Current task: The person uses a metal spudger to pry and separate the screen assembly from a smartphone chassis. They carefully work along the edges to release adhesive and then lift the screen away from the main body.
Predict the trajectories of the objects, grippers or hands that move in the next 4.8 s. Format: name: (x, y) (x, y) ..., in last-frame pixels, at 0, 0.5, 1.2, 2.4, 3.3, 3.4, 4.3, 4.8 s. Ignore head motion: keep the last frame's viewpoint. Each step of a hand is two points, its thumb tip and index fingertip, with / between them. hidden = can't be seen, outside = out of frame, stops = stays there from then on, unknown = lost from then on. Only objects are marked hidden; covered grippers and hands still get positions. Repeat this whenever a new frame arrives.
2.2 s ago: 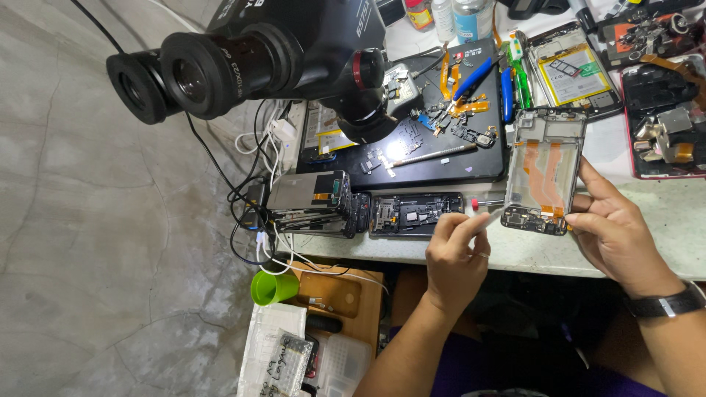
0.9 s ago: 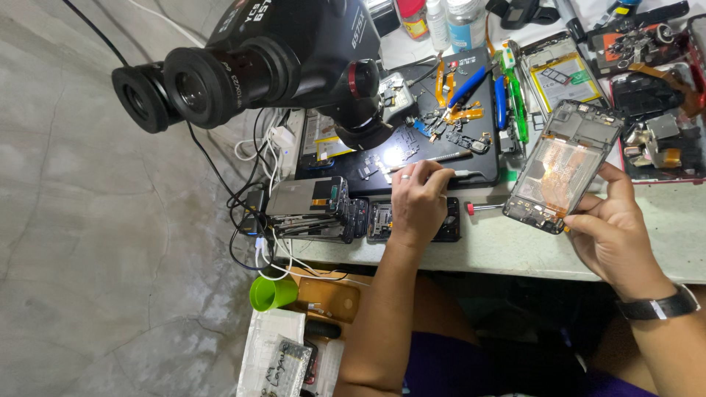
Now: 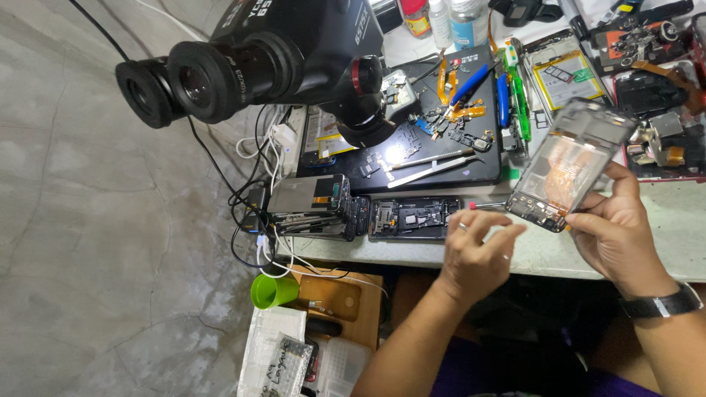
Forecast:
phone screen assembly: (571, 165) (578, 163) (566, 189) (558, 234) (541, 218) stops
red-capped screwdriver: (492, 205) (492, 205) (492, 205) (492, 205) (481, 206) (489, 209) (504, 212) (440, 174)
left hand: (511, 235)/(522, 227) (514, 234)/(522, 223) (513, 223)/(522, 214) (505, 226)/(493, 209) (479, 222)/(478, 219) (484, 229)/(486, 225) (501, 228)/(499, 221) (436, 181)/(433, 178)
right hand: (570, 218)/(596, 160) (568, 218)/(603, 167) (578, 215)/(594, 179) (601, 233)/(634, 217) (544, 244)/(558, 208) (542, 230)/(558, 198) (551, 199)/(547, 186) (611, 242)/(612, 235)

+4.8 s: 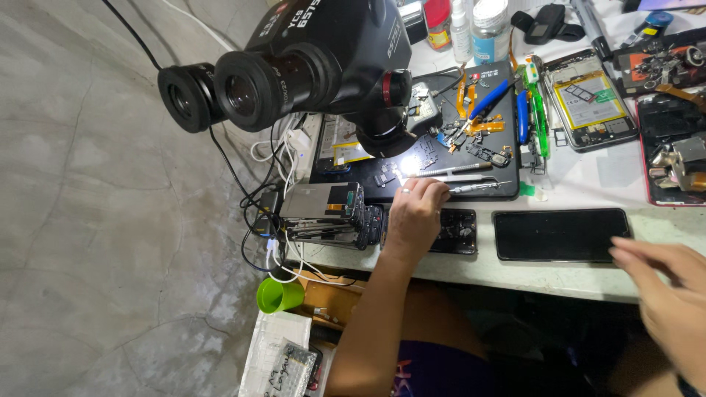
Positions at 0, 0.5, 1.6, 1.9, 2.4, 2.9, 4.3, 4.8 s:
metal spudger: (455, 179) (455, 179) (460, 161) (467, 222) hidden hidden hidden hidden
green toothbrush: (537, 110) (537, 110) (537, 110) (537, 110) (536, 98) (589, 67) (534, 97) (534, 97)
opened phone with yellow-edged battery: (588, 100) (588, 100) (588, 100) (588, 100) (588, 100) (588, 100) (583, 89) (592, 84)
left hand: (449, 193)/(446, 189) (446, 186)/(448, 179) (479, 178)/(477, 163) (507, 214)/(507, 203) (551, 262)/(537, 240) (547, 259)/(531, 244) (547, 258)/(527, 249) (547, 258)/(528, 250)
right hand: (622, 262)/(622, 255) (656, 306)/(656, 304) (641, 279)/(646, 283) (622, 226)/(631, 230) (537, 138)/(559, 146) (603, 97)/(603, 109) (575, 151)/(571, 126) (605, 121)/(599, 107)

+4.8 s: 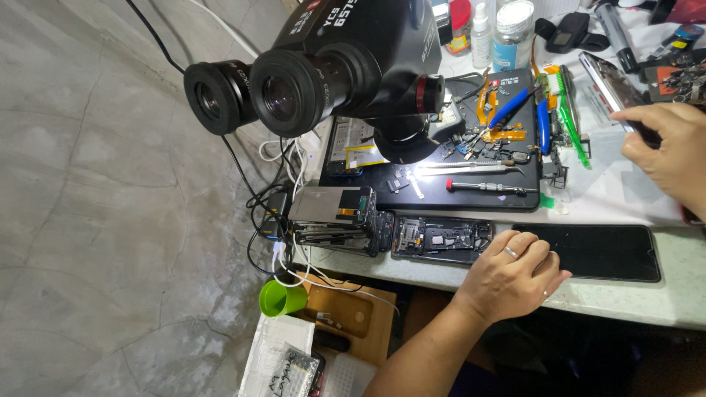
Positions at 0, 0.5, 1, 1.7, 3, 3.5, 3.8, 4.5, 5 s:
opened phone with yellow-edged battery: (618, 97) (615, 99) (607, 105) (607, 105) (607, 105) (607, 105) (607, 105) (598, 107) (601, 105)
left hand: (568, 275)/(548, 265) (568, 274)/(546, 266) (568, 273)/(550, 264) (568, 274)/(547, 267) (563, 277)/(551, 269) (453, 264)/(461, 256) (497, 266)/(505, 251) (536, 277)/(526, 248) (539, 276)/(528, 249)
right hand: (628, 135)/(623, 121) (611, 139)/(607, 125) (561, 175)/(555, 155) (582, 148)/(586, 142) (551, 180)/(555, 151) (529, 275)/(536, 234) (543, 258)/(553, 221) (568, 162)/(623, 142) (579, 148)/(626, 122)

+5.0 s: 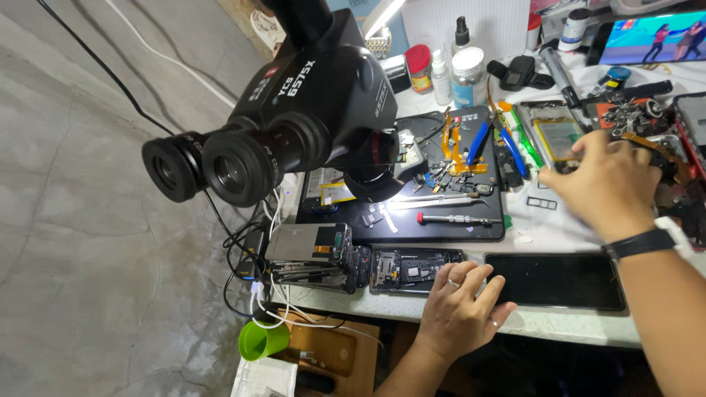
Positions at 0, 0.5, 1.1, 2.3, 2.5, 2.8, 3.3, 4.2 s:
opened phone with yellow-edged battery: (556, 137) (600, 87) (560, 137) (552, 151) stops
red phone housing with loose parts: (673, 187) (673, 187) (673, 187) (680, 164) (684, 143) (658, 185) (639, 195) (639, 192)
right hand: (542, 177)/(582, 151) (631, 124)/(657, 114) (541, 178)/(579, 159) (682, 246)/(690, 247) (677, 246)/(690, 247) (655, 246)/(689, 237) (608, 247)/(664, 231) unknown

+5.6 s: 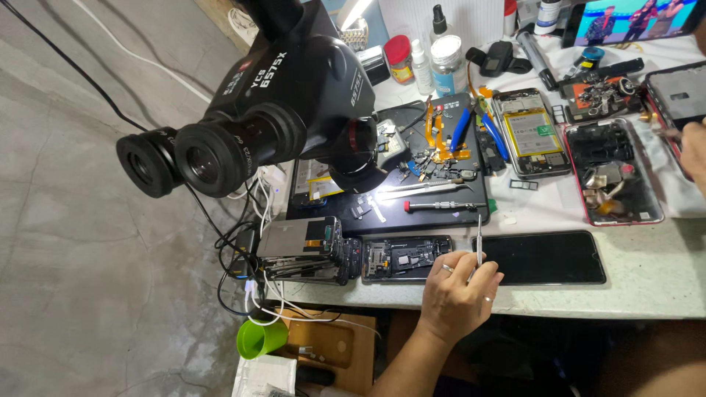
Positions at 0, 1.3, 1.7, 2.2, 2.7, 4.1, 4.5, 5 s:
metal spudger: (480, 243) (478, 243) (477, 243) (476, 244) (476, 243) (459, 242) (480, 258) (481, 262)
red phone housing with loose parts: (613, 172) (613, 172) (618, 154) (622, 153) (612, 176) stops
orange flex cable: (664, 130) (600, 163) stops
black SIM tray: (524, 185) (524, 185) (524, 185) (524, 185) (523, 184) (505, 246) (498, 281) (499, 277)
left hand: (498, 278)/(494, 266) (496, 276)/(491, 268) (495, 276)/(489, 269) (495, 275)/(489, 268) (495, 276)/(490, 271) (484, 271)/(481, 258) (494, 287)/(492, 274) (500, 295)/(494, 283)
right hand: (659, 164)/(657, 161) (591, 206)/(618, 172) (600, 181)/(624, 169) (596, 186)/(594, 182) (533, 199)/(538, 187) (523, 258)/(519, 240) (510, 279)/(507, 269) (515, 286)/(508, 277)

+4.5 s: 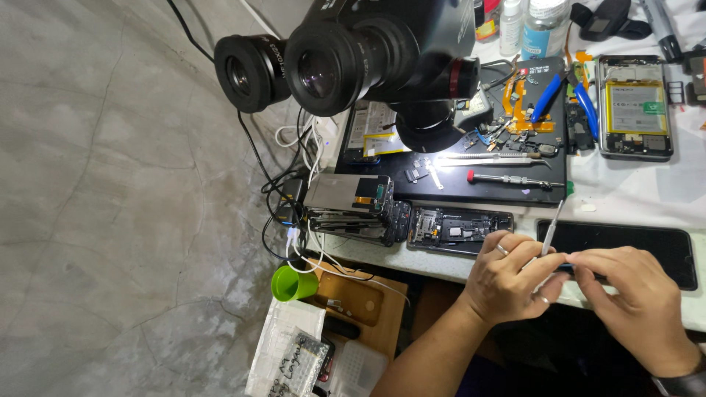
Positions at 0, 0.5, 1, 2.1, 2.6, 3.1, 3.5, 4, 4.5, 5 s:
phone screen assembly: (618, 251) (618, 251) (618, 251) (618, 251) (618, 251) (608, 252) (607, 246) (600, 238) (605, 239) (609, 242)
metal spudger: (548, 240) (550, 245) (544, 242) (536, 226) (495, 237) (486, 230) (483, 227) (507, 257) (479, 232) (483, 239)
black SIM tray: (566, 267) (569, 262) (567, 269) (664, 176) stops
left hand: (559, 273)/(560, 259) (566, 282)/(563, 268) (562, 278)/(558, 264) (531, 258)/(551, 239) (513, 236)/(509, 218) (506, 228)/(504, 217) (496, 228)/(496, 219) (505, 250)/(509, 217) (506, 231)/(510, 214) (507, 232)/(507, 222)
right hand: (575, 268)/(577, 257) (580, 276)/(576, 265) (580, 273)/(573, 263) (638, 208)/(643, 205) (585, 280)/(594, 249) (620, 276)/(664, 230) (623, 266)/(649, 226) (637, 248)/(665, 197) (644, 250)/(653, 213) (644, 255)/(644, 219)

